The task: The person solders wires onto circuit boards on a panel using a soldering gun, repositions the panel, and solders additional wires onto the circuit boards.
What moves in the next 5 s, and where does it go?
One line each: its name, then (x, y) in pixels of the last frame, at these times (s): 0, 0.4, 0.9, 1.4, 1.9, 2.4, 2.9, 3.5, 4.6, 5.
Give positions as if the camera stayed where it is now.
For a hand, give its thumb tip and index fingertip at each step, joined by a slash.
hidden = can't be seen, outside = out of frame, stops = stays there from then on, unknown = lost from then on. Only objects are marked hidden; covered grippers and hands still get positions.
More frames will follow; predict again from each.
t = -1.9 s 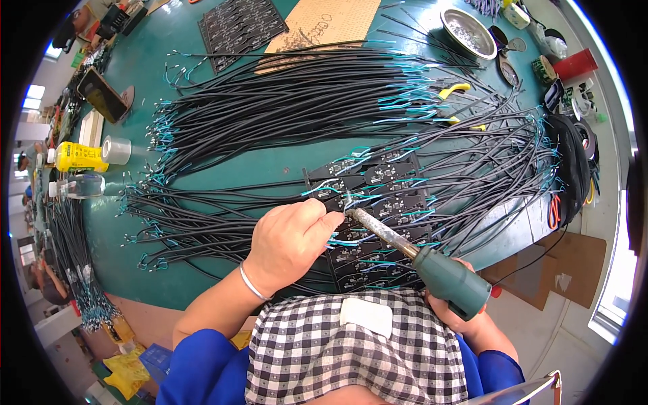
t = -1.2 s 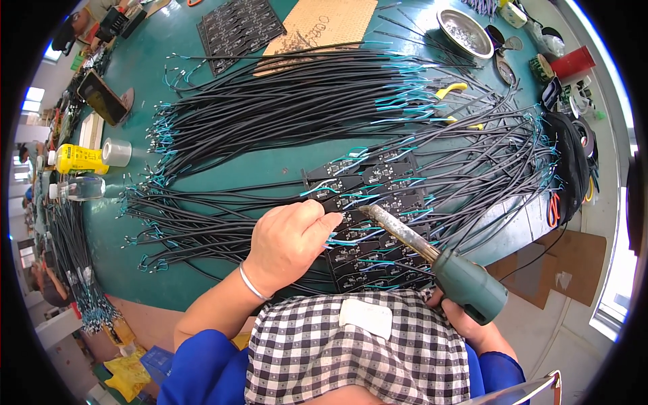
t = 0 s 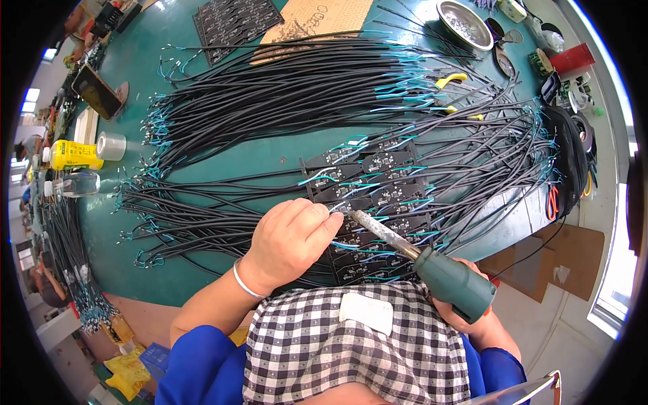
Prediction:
green soldering gun: (443, 276) (469, 271) (469, 272) (454, 285) (443, 281) (443, 284) (459, 286) (455, 291) (472, 293) (468, 296)
small bunch of black cables: (243, 231) (243, 232) (233, 258) (249, 249) (251, 244) (252, 244) (250, 246) (251, 251) (252, 251) (249, 256)
left hand: (324, 231)/(340, 216) (324, 233)/(340, 217) (326, 283)/(338, 279) (325, 253)/(342, 243) (327, 244)/(344, 237) (333, 245)/(341, 234) (326, 251)/(339, 242) (331, 259)/(343, 248) (334, 257)/(346, 248) (320, 260)/(342, 255)
right hand: (433, 296)/(430, 280) (444, 293)/(440, 278) (444, 296)/(439, 281) (434, 305)/(432, 288) (428, 301)/(425, 284) (429, 304)/(427, 285) (437, 304)/(437, 277) (431, 311)/(430, 291) (445, 316)/(447, 284) (446, 317)/(440, 285)

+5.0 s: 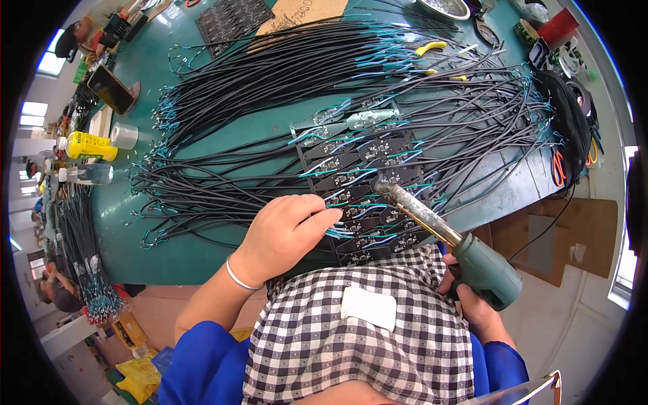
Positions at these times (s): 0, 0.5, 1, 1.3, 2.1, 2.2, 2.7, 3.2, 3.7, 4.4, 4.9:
green soldering gun: (476, 262) (466, 276) (450, 269) (446, 269) (465, 277) (459, 274) (451, 274) (450, 274) (480, 272) (474, 283) (459, 282)
small bunch of black cables: (243, 217) (260, 228) (263, 225) (263, 225) (264, 231) (264, 231) (266, 232) (266, 231) (264, 232) (270, 252) (276, 247)
left hand: (314, 224)/(334, 214) (335, 243)/(344, 229) (335, 237)/(345, 224) (333, 239)/(344, 223) (339, 245)/(347, 235) (340, 245)/(348, 235) (344, 240)/(346, 236) (345, 241)/(348, 234) (344, 239)/(347, 232) (338, 264)/(356, 249) (341, 265)/(354, 249)
right hand: (454, 286)/(445, 253) (444, 298)/(444, 276) (434, 290)/(431, 274) (434, 288)/(432, 273) (450, 302)/(447, 280) (448, 300)/(445, 282) (445, 301)/(439, 283) (441, 300)/(440, 278) (464, 297)/(453, 268) (457, 308)/(453, 282) (440, 303)/(453, 267)

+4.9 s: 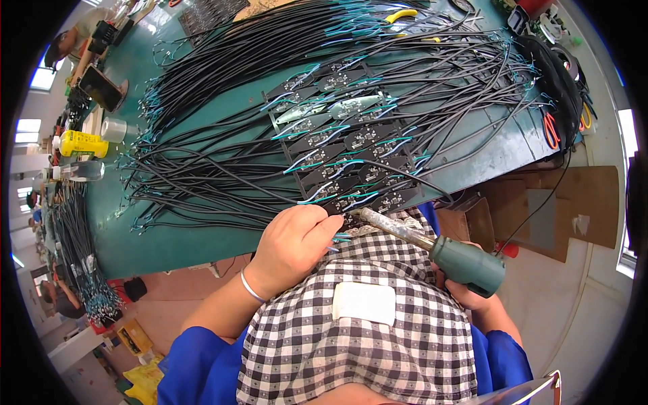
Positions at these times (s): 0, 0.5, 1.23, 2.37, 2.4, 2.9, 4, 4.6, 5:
green soldering gun: (457, 259) (448, 259) (463, 255) (451, 260) (450, 260) (445, 259) (566, 84) (511, 234) (460, 268)
small bunch of black cables: (253, 223) (254, 221) (253, 221) (254, 224) (254, 224) (253, 222) (250, 218) (261, 206) (267, 204)
left hand: (324, 242)/(335, 221) (324, 240)/(337, 218) (319, 236)/(337, 218) (330, 238)/(339, 228) (329, 239)/(339, 228) (329, 235)/(338, 224) (322, 238)/(332, 226) (344, 208)/(352, 199) (341, 213)/(363, 201)
right hand: (437, 284)/(450, 242) (436, 284)/(433, 261) (441, 276)/(443, 244) (440, 282)/(436, 261) (439, 282)/(435, 261) (436, 281)/(433, 260) (566, 103)/(546, 73) (499, 256)/(488, 214) (436, 286)/(443, 258)

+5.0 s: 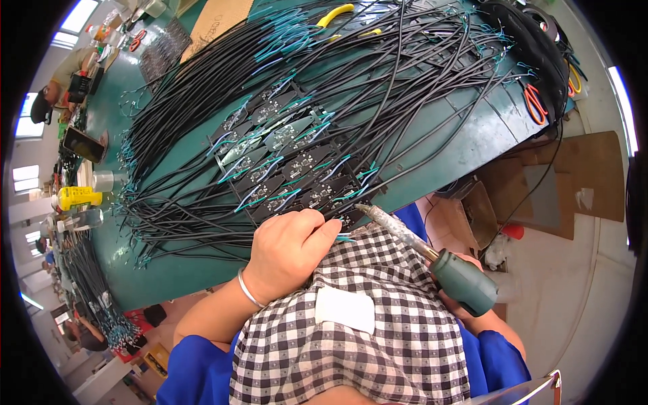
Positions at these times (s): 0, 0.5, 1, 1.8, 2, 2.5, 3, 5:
green soldering gun: (454, 274) (449, 279) (442, 278) (455, 272) (449, 271) (444, 270) (458, 268) (469, 255)
small bunch of black cables: (243, 241) (246, 244) (244, 246) (241, 246) (242, 245) (242, 245) (243, 246) (224, 246)
left hand: (317, 238)/(334, 225) (326, 249)/(336, 235) (327, 250)/(334, 234) (326, 246)/(332, 228) (325, 246)/(332, 227) (322, 246)/(332, 227) (320, 245)/(330, 227) (311, 233)/(314, 216)
right hand: (429, 294)/(433, 267) (427, 294)/(430, 269) (424, 293)/(424, 271) (434, 287)/(435, 266) (429, 290)/(430, 269) (425, 291)/(427, 267) (433, 287)/(434, 263) (446, 284)/(445, 250)

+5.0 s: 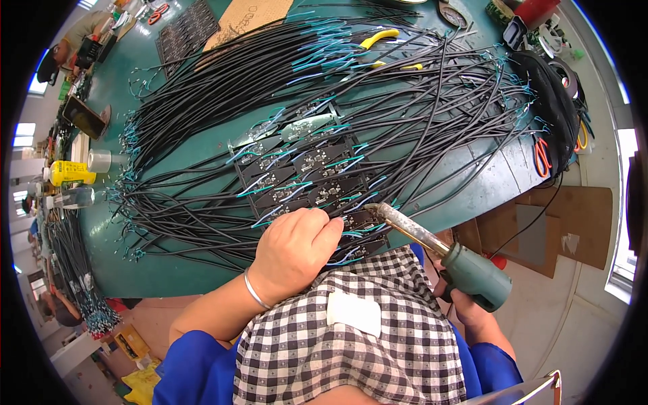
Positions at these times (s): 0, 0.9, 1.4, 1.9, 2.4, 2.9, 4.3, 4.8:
green soldering gun: (467, 269) (459, 258) (456, 262) (490, 244) (486, 242) (453, 270) (464, 258) (456, 252)
small bunch of black cables: (247, 245) (248, 247) (248, 248) (233, 255) stops
left hand: (330, 238)/(335, 222) (335, 238)/(338, 231) (333, 241)/(338, 230) (333, 244)/(339, 232) (322, 221)/(328, 205) (320, 227)/(327, 216) (326, 219)/(329, 216) (328, 219)/(326, 220)
right hand: (444, 293)/(446, 263) (448, 288)/(445, 265) (448, 288)/(444, 268) (477, 274)/(461, 236) (473, 272)/(456, 242) (430, 285)/(430, 271) (447, 287)/(442, 265) (443, 283)/(437, 259)

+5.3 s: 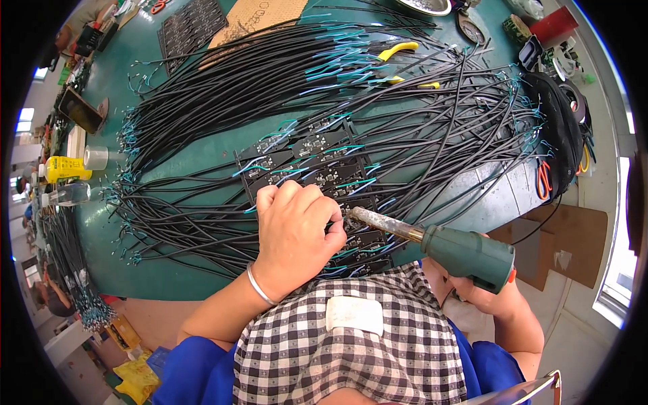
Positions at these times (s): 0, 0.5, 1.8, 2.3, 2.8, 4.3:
green soldering gun: (455, 250) (520, 225) (526, 220) (500, 248) (457, 275) (462, 275)
single black cable with blue leads: hidden hidden hidden (177, 208) (170, 161) (206, 122)
right hand: (448, 282)/(442, 254) (496, 259)/(490, 217) (516, 235)/(510, 198) (487, 277)/(469, 237) (435, 287)/(433, 267) (440, 288)/(441, 268)

